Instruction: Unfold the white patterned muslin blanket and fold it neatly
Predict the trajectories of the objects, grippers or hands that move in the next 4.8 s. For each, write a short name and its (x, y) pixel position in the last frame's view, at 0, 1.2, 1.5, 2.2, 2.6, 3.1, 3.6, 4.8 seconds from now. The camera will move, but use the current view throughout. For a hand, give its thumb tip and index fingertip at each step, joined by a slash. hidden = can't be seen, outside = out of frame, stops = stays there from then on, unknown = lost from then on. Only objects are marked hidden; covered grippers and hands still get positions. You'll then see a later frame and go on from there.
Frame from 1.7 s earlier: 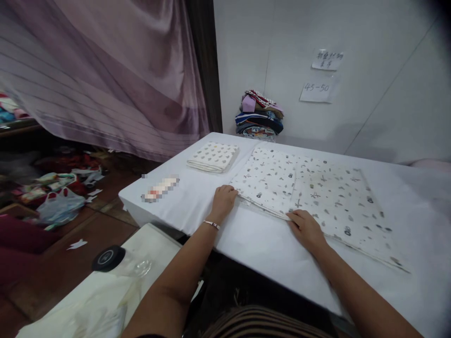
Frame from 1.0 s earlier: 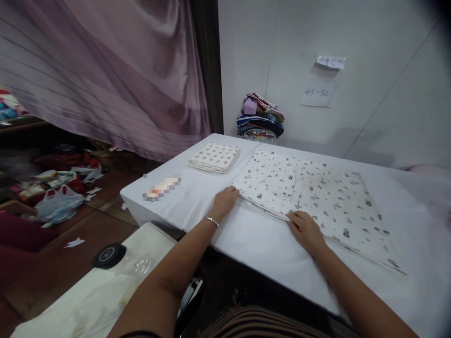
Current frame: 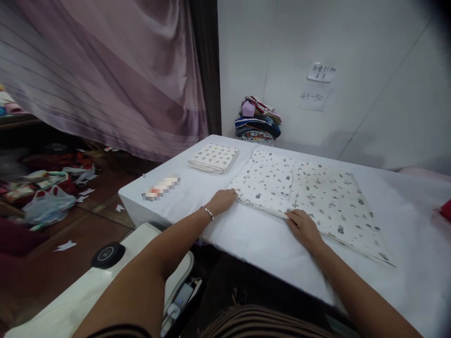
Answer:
white muslin blanket with small mixed prints: (300, 192) (299, 191) (298, 191) (291, 186) (288, 183) (286, 183) (285, 182) (289, 185)
left hand: (232, 198)/(234, 199) (242, 204)/(244, 206) (243, 205)/(244, 207) (283, 213)/(286, 214) (281, 214)/(285, 215) (281, 214)/(285, 216) (281, 214)/(285, 217) (287, 219)/(288, 223)
right hand: (288, 219)/(284, 215) (287, 222)/(281, 218) (287, 221)/(282, 217) (285, 217)/(282, 214) (333, 234)/(325, 229) (387, 253)/(387, 255) (383, 249)/(387, 250) (395, 261)/(403, 266)

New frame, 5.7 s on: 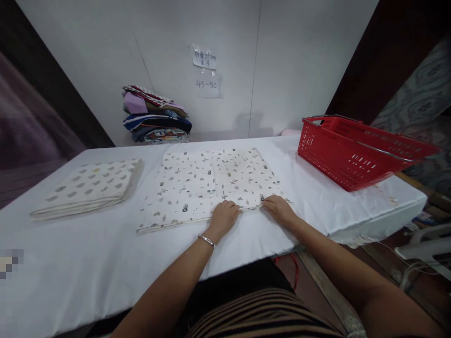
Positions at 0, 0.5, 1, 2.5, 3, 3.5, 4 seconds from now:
left hand: (240, 211)/(240, 210) (239, 211)/(240, 209) (237, 211)/(238, 213) (238, 216)/(239, 212) (226, 216)/(239, 209) stops
right hand: (264, 206)/(260, 205) (264, 205)/(261, 205) (263, 205)/(263, 208) (268, 207)/(265, 210) (269, 209)/(261, 208) (268, 209)/(261, 207) (284, 197)/(279, 195)

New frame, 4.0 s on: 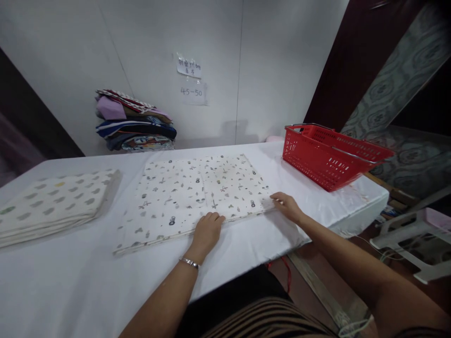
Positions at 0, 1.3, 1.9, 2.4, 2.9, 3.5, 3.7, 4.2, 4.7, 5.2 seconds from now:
white muslin blanket with small mixed prints: (199, 190) (199, 193) (201, 192) (205, 194) (209, 195) (215, 194) (216, 192) stops
left hand: (217, 224)/(224, 222) (218, 225)/(224, 224) (218, 228)/(224, 228) (218, 230)/(224, 230) (223, 231)/(224, 230) (179, 245)/(183, 242) (117, 269)/(120, 265) (120, 259)/(118, 261) (114, 256)/(106, 258) (115, 254)/(106, 260)
right hand: (274, 202)/(269, 199) (276, 204)/(281, 207) (282, 207)/(279, 204) (262, 206)/(260, 197) (266, 210)/(262, 206) (194, 235)/(189, 222) (192, 241)/(188, 227) (192, 242)/(188, 228) stops

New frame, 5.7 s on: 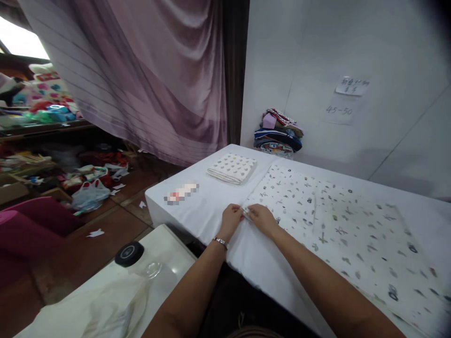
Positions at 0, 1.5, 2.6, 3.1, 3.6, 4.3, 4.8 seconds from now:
white muslin blanket with small mixed prints: (333, 222) (323, 216) (320, 215) (316, 211) stops
left hand: (243, 209)/(241, 208) (244, 210)/(241, 206) (236, 209)/(235, 202) (237, 207)/(235, 203) (237, 204)/(235, 205) (274, 194)/(273, 186) (275, 192)/(273, 185)
right hand: (249, 213)/(246, 211) (247, 217)/(242, 216) (278, 245)/(277, 225) (309, 215)/(315, 206) (305, 200)/(310, 194) (341, 192)/(348, 188) (362, 198)/(370, 195)

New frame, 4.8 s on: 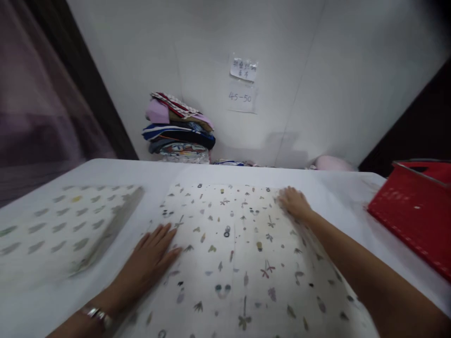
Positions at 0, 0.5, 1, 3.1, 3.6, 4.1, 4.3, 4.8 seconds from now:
white muslin blanket with small mixed prints: (233, 253) (233, 253) (233, 253) (233, 253) (249, 265) (250, 259) (246, 257) (251, 259)
left hand: (177, 249)/(177, 231) (192, 197)/(183, 189) (196, 194)/(187, 185) outside outside outside outside outside

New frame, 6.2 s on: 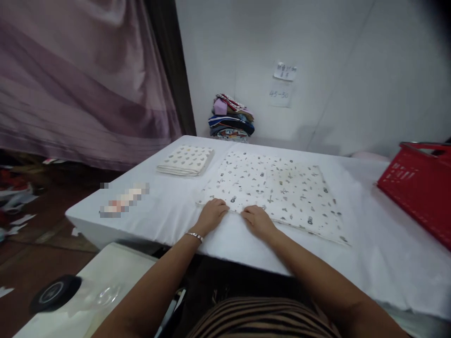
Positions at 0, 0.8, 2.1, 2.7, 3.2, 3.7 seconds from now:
left hand: (227, 211)/(230, 212) (246, 213)/(248, 212) (249, 216)/(251, 216) (200, 198)/(196, 195) (202, 199)/(200, 199) (208, 191)/(203, 197)
right hand: (245, 217)/(240, 216) (280, 219)/(275, 217) (258, 229)/(256, 212) (257, 229)/(255, 212) (258, 229)/(255, 213) (258, 220)/(257, 206)

